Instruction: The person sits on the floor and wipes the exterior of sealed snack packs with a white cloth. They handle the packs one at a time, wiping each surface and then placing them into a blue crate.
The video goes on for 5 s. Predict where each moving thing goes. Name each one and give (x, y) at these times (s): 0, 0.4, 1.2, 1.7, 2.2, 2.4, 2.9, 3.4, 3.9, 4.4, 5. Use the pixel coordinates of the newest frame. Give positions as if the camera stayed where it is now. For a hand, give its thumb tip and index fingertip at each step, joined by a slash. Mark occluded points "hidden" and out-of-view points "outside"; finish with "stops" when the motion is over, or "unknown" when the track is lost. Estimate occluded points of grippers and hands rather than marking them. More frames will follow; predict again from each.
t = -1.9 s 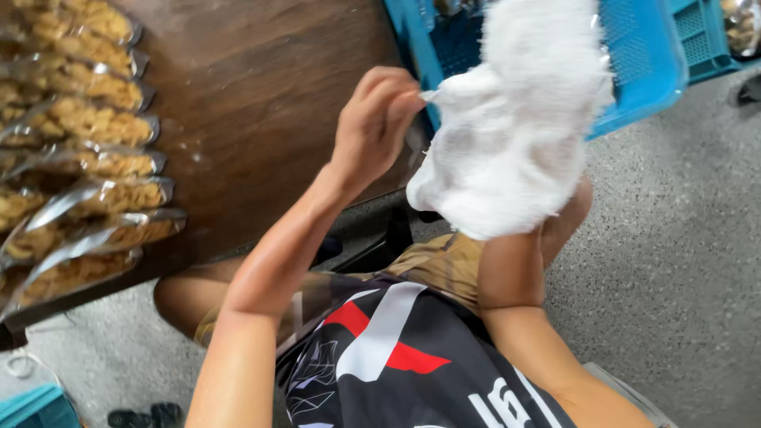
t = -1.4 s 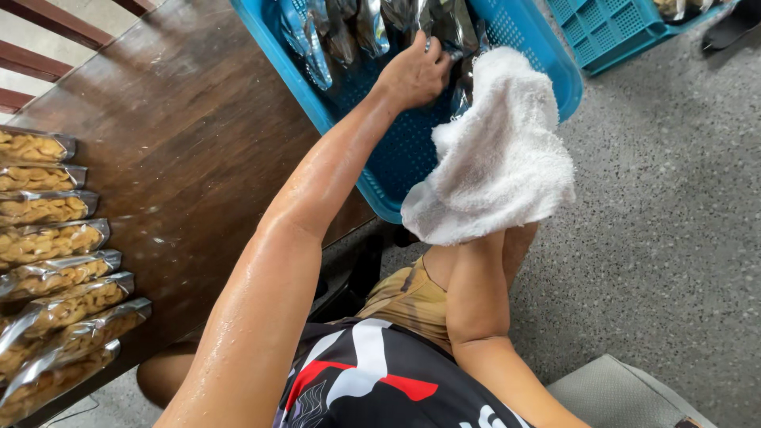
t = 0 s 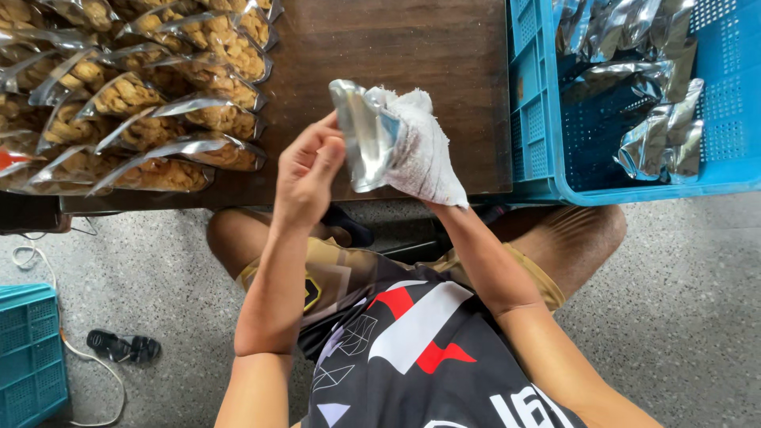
white cloth: (419, 149) (415, 187) (431, 169) (426, 170) (436, 172) (428, 171) (440, 176) (445, 180) (447, 165) (418, 170) (389, 136)
clear and foil snack pack: (363, 134) (343, 154) (372, 149) (374, 148) (352, 167) (381, 154) (355, 170) (349, 177) (350, 179) (329, 184) (198, 188)
left hand: (338, 149)/(346, 117) (367, 160)/(335, 124) (393, 166)/(358, 136) (378, 133)/(376, 147) (392, 139)/(394, 145) (382, 132)/(386, 145) (398, 141)/(398, 144) (406, 148)/(397, 161) (407, 144)/(398, 153) (358, 144)/(356, 155) (142, 204)/(163, 195)
right hand: (366, 146)/(374, 109) (376, 187)/(369, 169) (397, 150)/(389, 136) (406, 166)/(392, 136) (397, 154)/(395, 125) (391, 165)/(384, 141) (406, 167)/(399, 150) (415, 171)/(408, 163) (413, 151)/(412, 150) (412, 171)/(413, 169) (405, 113)/(424, 111)

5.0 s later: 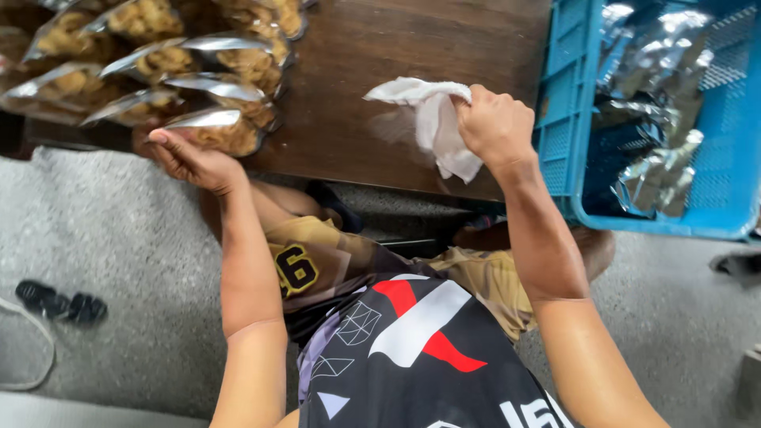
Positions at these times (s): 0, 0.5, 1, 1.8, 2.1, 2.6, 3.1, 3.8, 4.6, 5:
white cloth: (434, 119) (496, 129) (669, 165) (699, 164) (719, 141) (452, 118) (387, 91) (420, 103) (413, 136) (438, 126)
clear and foil snack pack: hidden hidden hidden (601, 63) (700, 91) (422, 121) (390, 132) (401, 110) (403, 92) (428, 82)
left hand: (151, 135)/(173, 130) (225, 155)/(222, 155) (650, 89)/(643, 88) (637, 108)/(640, 107) (703, 80)/(720, 62) (424, 107)/(420, 117) (379, 115)/(386, 118) (402, 96)/(407, 103) (421, 97)/(428, 105) (429, 89)/(434, 98)
right hand: (459, 99)/(474, 101) (526, 131)/(546, 86) (735, 178)/(719, 145) (745, 172)/(731, 149) (686, 180)/(732, 129) (457, 179)/(447, 133) (402, 166)/(410, 102) (405, 143)/(428, 81) (407, 148)/(428, 99) (426, 143)/(459, 84)

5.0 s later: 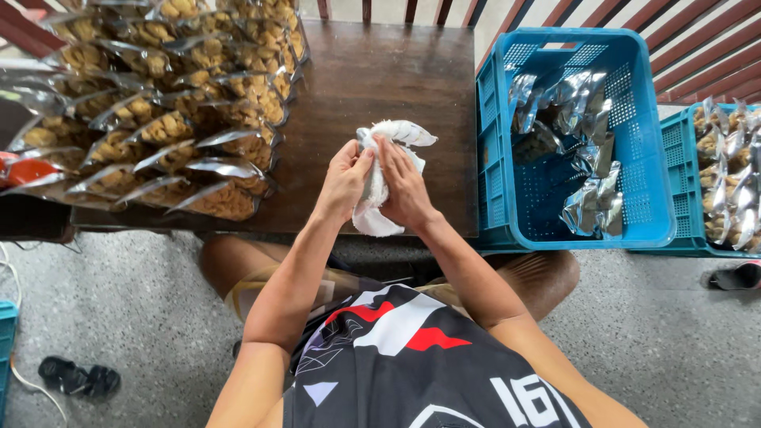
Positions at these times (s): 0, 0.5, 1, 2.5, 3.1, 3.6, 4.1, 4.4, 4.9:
white cloth: (383, 176) (394, 171) (381, 199) (405, 185) (396, 188) (390, 190) (395, 187) (402, 177) (437, 137)
clear and foil snack pack: (367, 145) (375, 163) (390, 159) (374, 177) (362, 185) (342, 185) (340, 182) (374, 167) (349, 93)
left hand: (369, 150)/(375, 156) (368, 146)/(373, 155) (376, 144)/(382, 154) (381, 158)/(367, 153) (370, 155)/(372, 161) (387, 160)/(382, 166) (389, 168)/(385, 167) (379, 179)/(372, 161) (364, 98)/(335, 86)
right hand: (378, 192)/(387, 142) (378, 189)/(402, 137) (381, 182)/(395, 146) (402, 180)/(398, 176) (396, 186)/(392, 176) (397, 183)/(393, 169) (401, 178)/(394, 175) (409, 173)/(404, 166) (464, 142)/(457, 133)

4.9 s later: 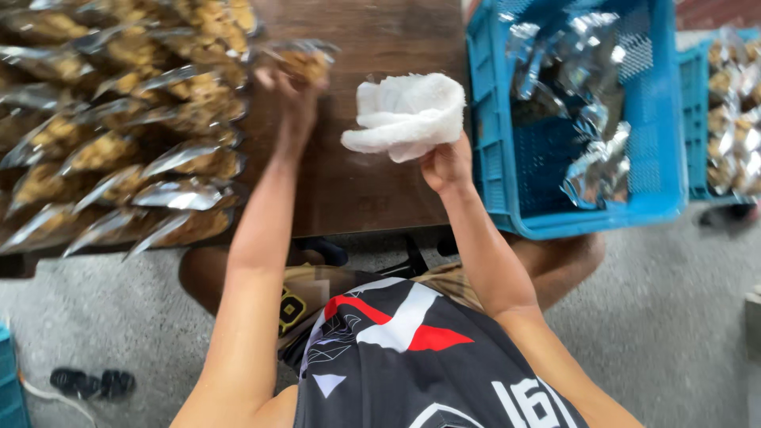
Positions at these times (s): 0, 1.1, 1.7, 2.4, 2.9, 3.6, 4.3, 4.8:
white cloth: (407, 115) (601, 180) (573, 102) (342, 150) (330, 123) (363, 224) (342, 180) (374, 178)
clear and foil snack pack: (298, 62) (258, 11) stops
clear and foil snack pack: hidden (539, 93) (580, 93) (315, 133) (314, 152) (313, 179) (324, 174) (332, 170)
left hand: (317, 68)/(280, 55) (556, 95)/(537, 103) (568, 145)/(592, 113) (327, 162)/(335, 156) (322, 181)/(327, 158) (324, 184)/(305, 147) (355, 208)/(328, 176) (325, 151)/(300, 133)
right hand: (438, 119)/(430, 107) (588, 167)/(599, 164) (510, 154)/(562, 118) (332, 196)/(340, 137) (325, 204)/(325, 151) (358, 225)/(344, 197) (346, 189)/(345, 171) (373, 167)/(372, 163)

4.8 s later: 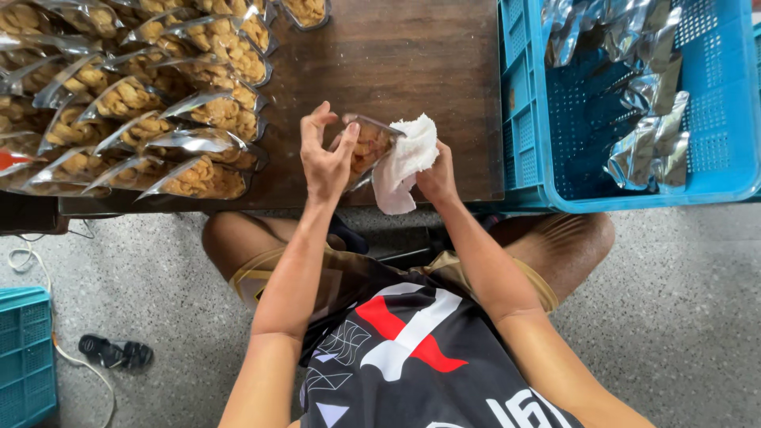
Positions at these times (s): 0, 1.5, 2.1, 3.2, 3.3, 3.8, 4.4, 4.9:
white cloth: (407, 160) (403, 179) (408, 178) (394, 165) (393, 153) (479, 119) (625, 144) (620, 148)
clear and foil snack pack: (366, 145) (356, 164) (359, 159) (325, 165) (325, 163) (317, 60) (303, 16) (303, 16)
left hand: (361, 125)/(340, 108) (393, 148)/(380, 156) (390, 147)/(381, 145) (372, 145)/(371, 146) (371, 141)/(371, 140) (286, 40)/(293, 49) (551, 52)/(558, 47) (570, 42)/(570, 39)
right hand: (407, 149)/(406, 145) (399, 170)/(398, 151) (411, 170)/(408, 154) (392, 149)/(395, 136) (391, 147)/(398, 134) (507, 106)/(496, 90) (644, 135)/(639, 120) (640, 140)/(637, 128)

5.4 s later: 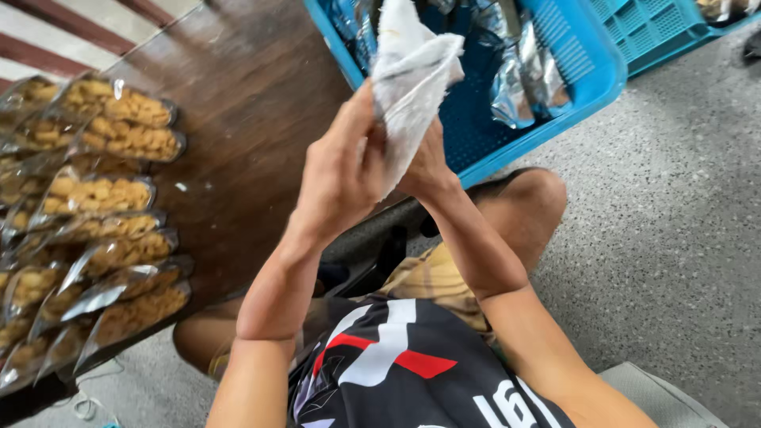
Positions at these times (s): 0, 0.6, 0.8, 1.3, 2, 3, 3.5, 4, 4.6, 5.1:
white cloth: (410, 83) (276, 208) (251, 211) (260, 224) (279, 253) (281, 229) (269, 240) (262, 246) (266, 239) (212, 203)
clear and foil snack pack: (338, 92) (217, 225) (199, 221) (216, 240) (204, 254) (239, 243) (214, 254) (205, 266) (191, 274) (159, 204)
left hand: (374, 140)/(371, 97) (206, 231)/(214, 217) (212, 238)/(212, 221) (210, 238)/(219, 254) (204, 254)/(188, 236) (245, 235)/(232, 225) (210, 222)/(219, 222) (225, 220)/(230, 226) (232, 228)/(227, 235) (115, 205)/(141, 209)
right hand: (367, 139)/(376, 99) (255, 239)/(247, 197) (245, 246)/(228, 215) (260, 248)/(243, 215) (274, 230)/(270, 220) (274, 220)/(269, 212) (285, 228)/(256, 215) (258, 238)/(249, 221) (256, 225)/(258, 213) (218, 193)/(203, 178)

